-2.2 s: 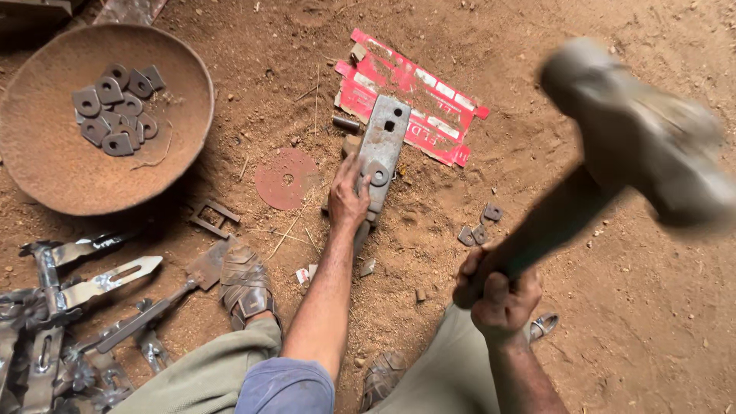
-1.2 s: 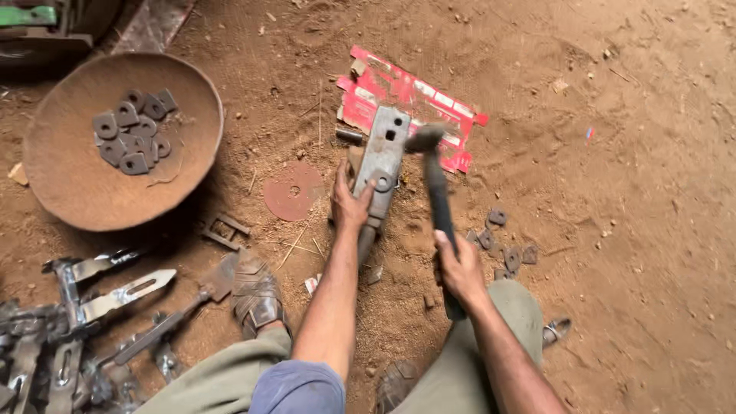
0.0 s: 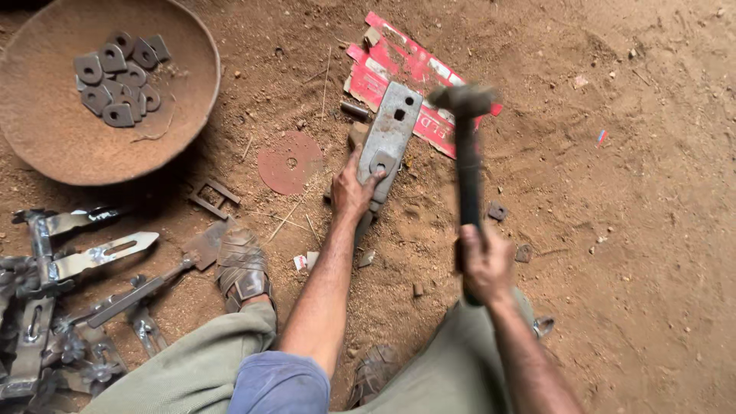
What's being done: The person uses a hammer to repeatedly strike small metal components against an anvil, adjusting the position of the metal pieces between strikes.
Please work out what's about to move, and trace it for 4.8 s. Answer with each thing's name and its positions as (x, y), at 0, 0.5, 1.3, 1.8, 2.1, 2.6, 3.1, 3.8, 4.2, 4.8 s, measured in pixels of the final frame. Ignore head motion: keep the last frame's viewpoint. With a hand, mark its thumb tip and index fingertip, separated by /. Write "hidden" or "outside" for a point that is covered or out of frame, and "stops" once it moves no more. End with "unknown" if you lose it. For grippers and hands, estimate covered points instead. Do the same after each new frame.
ball-peen hammer: (468, 178) (639, 259) (470, 189) (561, 195) (435, 213) (427, 245) (445, 249) (447, 213) (491, 199) (485, 211)
left hand: (383, 173)/(355, 145) (376, 171)/(353, 144) (379, 174)/(346, 145) (375, 171)/(349, 145) (376, 171)/(350, 146) (381, 162)/(375, 157) (385, 173)/(376, 158) (378, 175)/(351, 154) (382, 178)/(358, 151) (378, 171)/(353, 142)
right hand: (466, 231)/(459, 237) (546, 301)/(537, 249) (441, 230)/(440, 235) (484, 245)/(483, 224) (434, 239)/(435, 246) (424, 262)/(425, 280) (433, 266)/(434, 278) (424, 258)/(434, 256) (467, 248)/(466, 248) (442, 245)/(446, 241)

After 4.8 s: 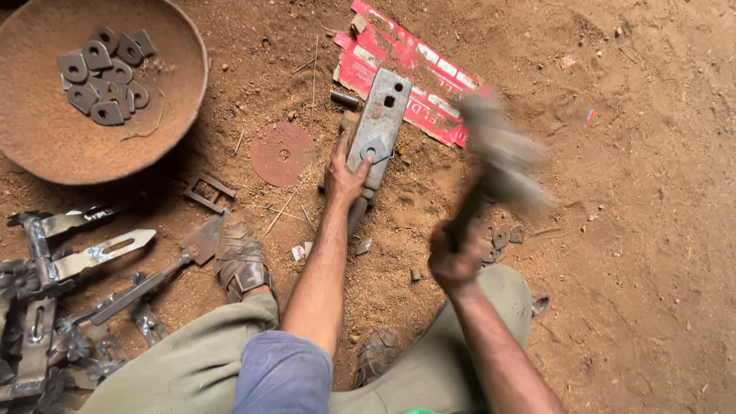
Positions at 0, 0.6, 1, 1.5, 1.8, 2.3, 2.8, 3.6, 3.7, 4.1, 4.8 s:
ball-peen hammer: (480, 193) (540, 167) (592, 186) (414, 201) (466, 178) (538, 182) (470, 179) (416, 182) (426, 186) (453, 216) hidden
small metal plate with hole: (374, 151) (373, 153) (368, 153) (370, 150) (371, 159) (368, 154) (377, 150) (380, 147) (378, 152) (376, 149) (346, 149)
left hand: (371, 159)/(344, 131) (367, 164)/(358, 128) (378, 163)/(353, 143) (380, 160)/(357, 142) (372, 171)/(358, 142) (370, 165)/(346, 146) (376, 160)/(351, 141) (373, 156)/(348, 144) (373, 157)/(348, 144) (380, 165)/(346, 131) (356, 146)/(337, 135)
right hand: (439, 230)/(443, 225) (493, 231)/(488, 226) (495, 249)/(493, 230) (417, 223)/(422, 227) (455, 221)/(453, 227) (466, 246)/(464, 230) (459, 221)/(453, 230) (416, 218)/(423, 220) (426, 221)/(429, 226) (462, 257)/(471, 231) (447, 197)/(448, 198)

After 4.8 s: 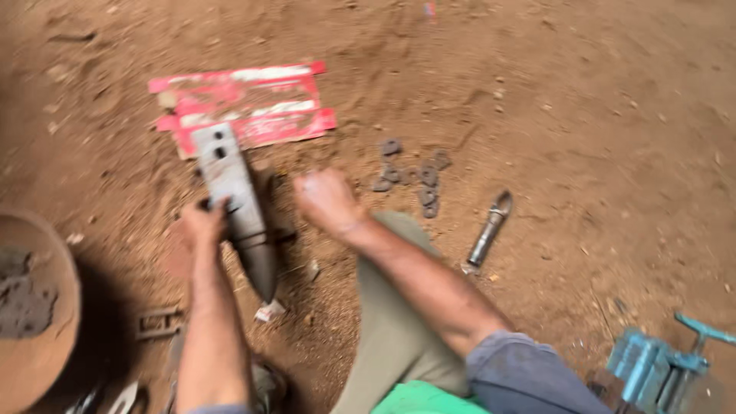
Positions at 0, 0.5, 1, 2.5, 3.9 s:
ball-peen hammer: hidden hidden hidden (269, 206) (359, 233)
small metal plate with hole: (224, 206) (282, 130) hidden hidden hidden
small metal plate with hole: hidden hidden hidden (46, 316) (240, 195)
left hand: (228, 198)/(209, 201) (258, 152)/(257, 146) (163, 246)/(146, 235) (8, 328)/outside (219, 208)/(229, 177)
right hand: (310, 192)/(312, 192) (303, 190)/(311, 196) (286, 197)/(294, 201) (277, 205)/(283, 200) (351, 249)/(361, 250)

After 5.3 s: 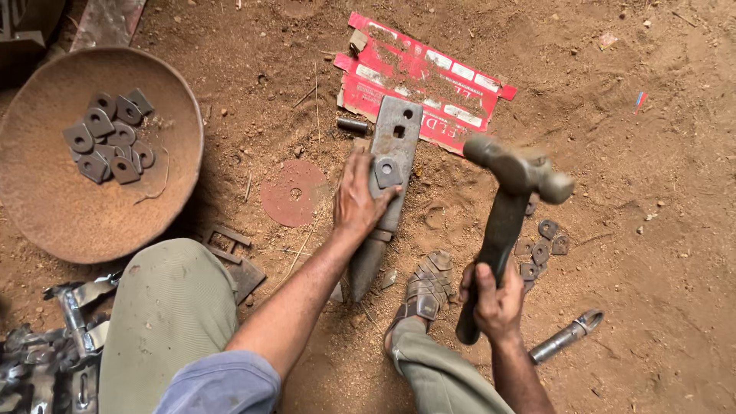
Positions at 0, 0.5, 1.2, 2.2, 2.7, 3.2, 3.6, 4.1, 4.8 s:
ball-peen hammer: (504, 224) (624, 343) (585, 260) (431, 195) (475, 179) (470, 215) (466, 246) (514, 247) (519, 230)
small metal plate with hole: (386, 173) (391, 176) (386, 175) (384, 165) (388, 144) (382, 154) (391, 165) (388, 161) (389, 170)
left hand: (395, 188)/(369, 153) (390, 182)/(355, 154) (374, 174)/(355, 149) (378, 171)/(346, 151) (377, 156)/(372, 130) (390, 164)/(358, 143) (392, 185)/(384, 147) (388, 179)/(378, 150) (390, 177)/(357, 146)
right hand: (483, 264)/(477, 262) (532, 324)/(537, 291) (526, 297)/(520, 271) (441, 231)/(449, 231) (466, 211)/(459, 213) unknown

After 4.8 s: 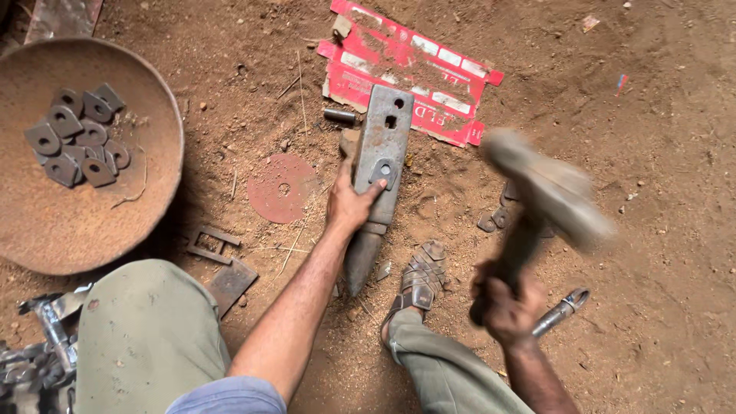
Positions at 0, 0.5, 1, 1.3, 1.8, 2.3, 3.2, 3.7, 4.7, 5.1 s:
ball-peen hammer: (523, 236) (456, 205) (475, 241) (473, 245) (461, 241) (452, 218) (465, 245) (590, 327) (525, 261) (474, 220)
left hand: (385, 182)/(350, 149) (386, 184)/(355, 152) (390, 185)/(396, 157) (397, 180)/(373, 147) (378, 183)/(362, 151) (379, 179)/(370, 156) (390, 192)/(373, 158) (387, 181)/(358, 160) stops
right hand: (500, 278)/(494, 261) (452, 241)/(455, 240) (470, 270)/(465, 281) (468, 275)/(462, 283) (458, 278)/(456, 276) (449, 249)/(448, 248) (460, 274)/(454, 270) (494, 299)/(482, 273) (493, 294)/(485, 281) (468, 252)/(460, 257)

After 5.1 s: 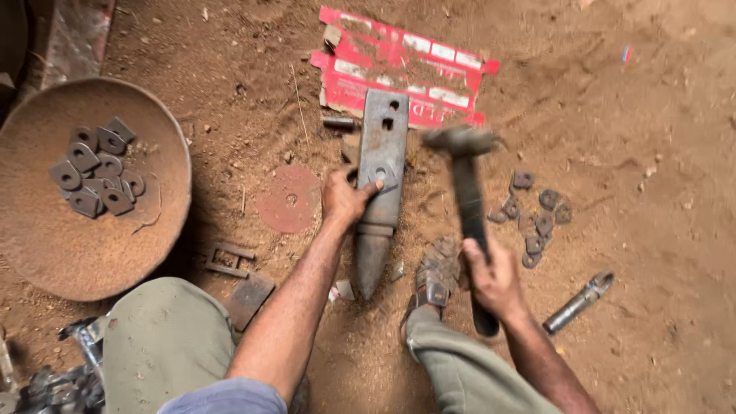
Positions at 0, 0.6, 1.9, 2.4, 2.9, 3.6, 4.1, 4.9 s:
ball-peen hammer: (470, 213) (475, 245) (572, 285) (461, 218) (461, 252) (448, 254) (460, 261) (456, 225)
small metal plate with hole: (383, 176) (379, 177) (373, 173) (372, 182) (374, 161) (360, 153) (374, 162) (379, 165)
left hand: (379, 184)/(355, 165) (366, 176)/(378, 160) (379, 186)/(344, 160) (379, 184)/(344, 156) (362, 168)/(350, 158) (363, 161)/(354, 160) (367, 171)/(333, 156) (377, 175)/(344, 161)
right hand: (467, 245)/(461, 250) (473, 273)/(468, 279) (503, 308)/(496, 277) (458, 251)/(458, 254) (459, 273)/(470, 272) (458, 283)/(473, 284) (463, 308)/(475, 315) (474, 294)/(484, 294)

